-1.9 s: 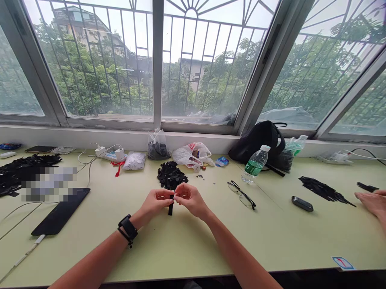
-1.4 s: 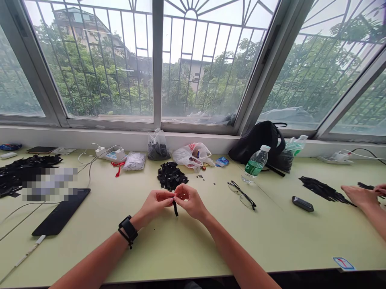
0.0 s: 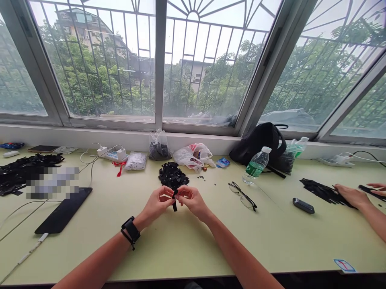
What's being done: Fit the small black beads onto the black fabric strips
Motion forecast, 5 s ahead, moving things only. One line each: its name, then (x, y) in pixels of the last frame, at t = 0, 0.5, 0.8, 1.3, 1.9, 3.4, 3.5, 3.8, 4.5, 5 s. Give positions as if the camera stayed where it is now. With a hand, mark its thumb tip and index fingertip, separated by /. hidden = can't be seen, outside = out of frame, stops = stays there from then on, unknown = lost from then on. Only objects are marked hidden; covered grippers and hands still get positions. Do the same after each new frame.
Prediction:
clear bag of white strips: (136, 161) (136, 161) (136, 161) (136, 161) (136, 161) (136, 161) (137, 161) (139, 160) (154, 205) (157, 212)
left hand: (177, 201)/(174, 195) (174, 196)/(175, 193) (174, 195)/(173, 193) (167, 189)/(165, 186) (171, 202)/(174, 192) (145, 165)/(136, 157) (144, 165)/(136, 157) (139, 169)/(138, 159) (152, 223)/(154, 192) (154, 227)/(161, 198)
right hand: (176, 196)/(176, 195) (178, 195)/(176, 194) (178, 199)/(177, 198) (178, 196)/(176, 185) (173, 194)/(172, 178) (172, 193)/(171, 191) (173, 192)/(171, 190) (175, 189)/(172, 186) (168, 205)/(162, 200) (167, 211)/(165, 211)

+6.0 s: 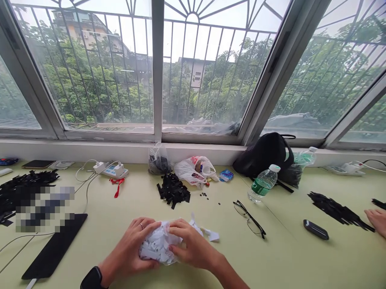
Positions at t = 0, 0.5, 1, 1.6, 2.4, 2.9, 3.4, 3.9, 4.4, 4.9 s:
clear bag of white strips: (158, 243) (157, 245) (152, 243) (135, 242) (136, 190) (139, 179) stops
bunch of white strips: (202, 230) (202, 230) (190, 236) (187, 238) (187, 238) (187, 238) (171, 238) (169, 242) (172, 250) (172, 253)
left hand: (156, 264)/(163, 226) (154, 266)/(162, 228) (146, 262)/(157, 226) (148, 259)/(150, 223) (141, 195)/(151, 193) (140, 187)/(152, 186) (174, 239)/(172, 214) (166, 232)/(167, 216) (173, 228)/(177, 224) (176, 227)/(177, 226)
right hand: (173, 249)/(165, 238) (175, 241)/(169, 243) (202, 239)/(194, 234) (198, 270)/(194, 224) (190, 269)/(185, 227) (190, 267)/(188, 222) unknown

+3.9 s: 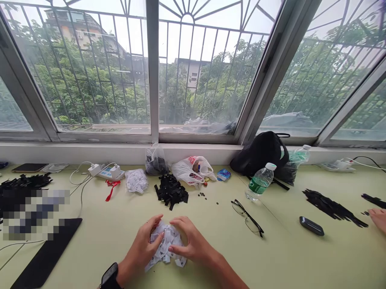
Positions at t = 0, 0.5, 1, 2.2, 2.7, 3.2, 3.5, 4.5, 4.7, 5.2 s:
bunch of white strips: (166, 244) (171, 252) (171, 256) stops
white fabric strip: hidden hidden (173, 226) (168, 231) (166, 229) (166, 232) (162, 229) (149, 222) (147, 221) hidden
left hand: (164, 234)/(165, 217) (171, 229)/(175, 225) (174, 228)/(176, 227) (173, 228)/(177, 231) (171, 227)/(171, 233) (171, 226)/(170, 233) (173, 220)/(172, 226) (157, 212)/(153, 219) (142, 215)/(141, 215) (157, 242)/(154, 238)
right hand: (171, 253)/(170, 226) (179, 234)/(175, 227) (177, 227)/(176, 225) (176, 229)/(175, 234) (169, 227)/(173, 228) (170, 224)/(173, 228) (174, 219)/(174, 225) (186, 215)/(189, 220) (197, 217)/(201, 220) (200, 219)/(202, 219)

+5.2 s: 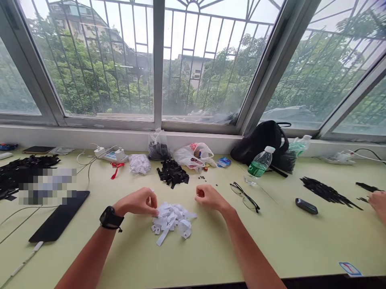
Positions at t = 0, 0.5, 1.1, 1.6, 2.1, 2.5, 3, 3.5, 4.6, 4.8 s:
white fabric strip: hidden (163, 203) (178, 196) (174, 191) (170, 203) (169, 203) (168, 205) (170, 203) (171, 192) hidden
left hand: (159, 214)/(156, 212) (162, 206)/(163, 204) (173, 190)/(174, 196) (173, 189)/(171, 199) (176, 200)/(174, 209) (174, 200)/(170, 209) (173, 203)/(166, 210) (174, 206)/(167, 209) (167, 193)/(163, 203) (152, 189)/(147, 193)
right hand: (200, 199)/(202, 199) (192, 192)/(193, 195) (175, 198)/(174, 200) (183, 200)/(181, 198) (178, 201)/(179, 206) (177, 202)/(178, 208) (176, 205)/(179, 209) (174, 205)/(178, 209) (181, 197)/(181, 200) (192, 194)/(192, 196)

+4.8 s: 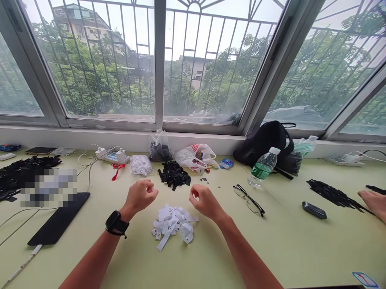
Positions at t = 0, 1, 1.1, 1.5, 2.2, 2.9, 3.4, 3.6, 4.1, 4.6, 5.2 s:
white fabric strip: hidden (166, 207) (168, 204) (171, 206) (177, 197) (176, 196) (173, 201) (172, 202) (172, 207) (172, 207) (173, 204)
left hand: (153, 191)/(147, 196) (167, 204)/(165, 208) (169, 202)/(167, 206) (173, 204)/(173, 208) (177, 198)/(175, 202) (177, 197)/(178, 198) (178, 200)/(180, 205) (176, 202)/(179, 206) (177, 207)/(179, 211) (176, 208)/(177, 214) (177, 204)/(178, 211)
right hand: (193, 196)/(194, 198) (196, 195)/(195, 198) (192, 195)/(190, 199) (175, 207)/(176, 209) (180, 198)/(180, 194) (181, 197)/(182, 199) (180, 203)/(180, 207) (180, 204)/(180, 208) (180, 205)/(180, 210) (174, 207)/(178, 212) (177, 205)/(179, 211)

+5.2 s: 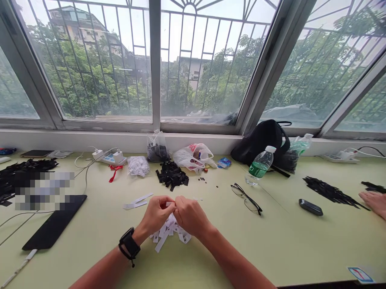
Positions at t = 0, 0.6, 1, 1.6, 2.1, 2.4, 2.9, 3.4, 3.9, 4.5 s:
white fabric strip: (171, 205) (173, 195) (167, 194) hidden hidden hidden hidden hidden hidden hidden
white fabric strip: hidden hidden hidden hidden (164, 202) (163, 199) (168, 196) (172, 201) (174, 199) (172, 206)
left hand: (175, 205)/(176, 212) (174, 195)/(177, 201) (166, 196)/(164, 205) (163, 206)/(159, 210) (169, 194)/(162, 201) (168, 193)/(163, 196) (170, 199)/(170, 188) (175, 202)/(171, 202) (175, 201)/(176, 205) (174, 205)/(174, 214)
right hand: (175, 205)/(177, 211) (176, 199)/(174, 203) (182, 199)/(183, 204) (198, 196)/(201, 201) (198, 197)/(199, 200) (198, 198)/(198, 199) (192, 197)/(191, 203) (177, 202)/(176, 204) (177, 200)/(175, 202) (176, 207)/(176, 210)

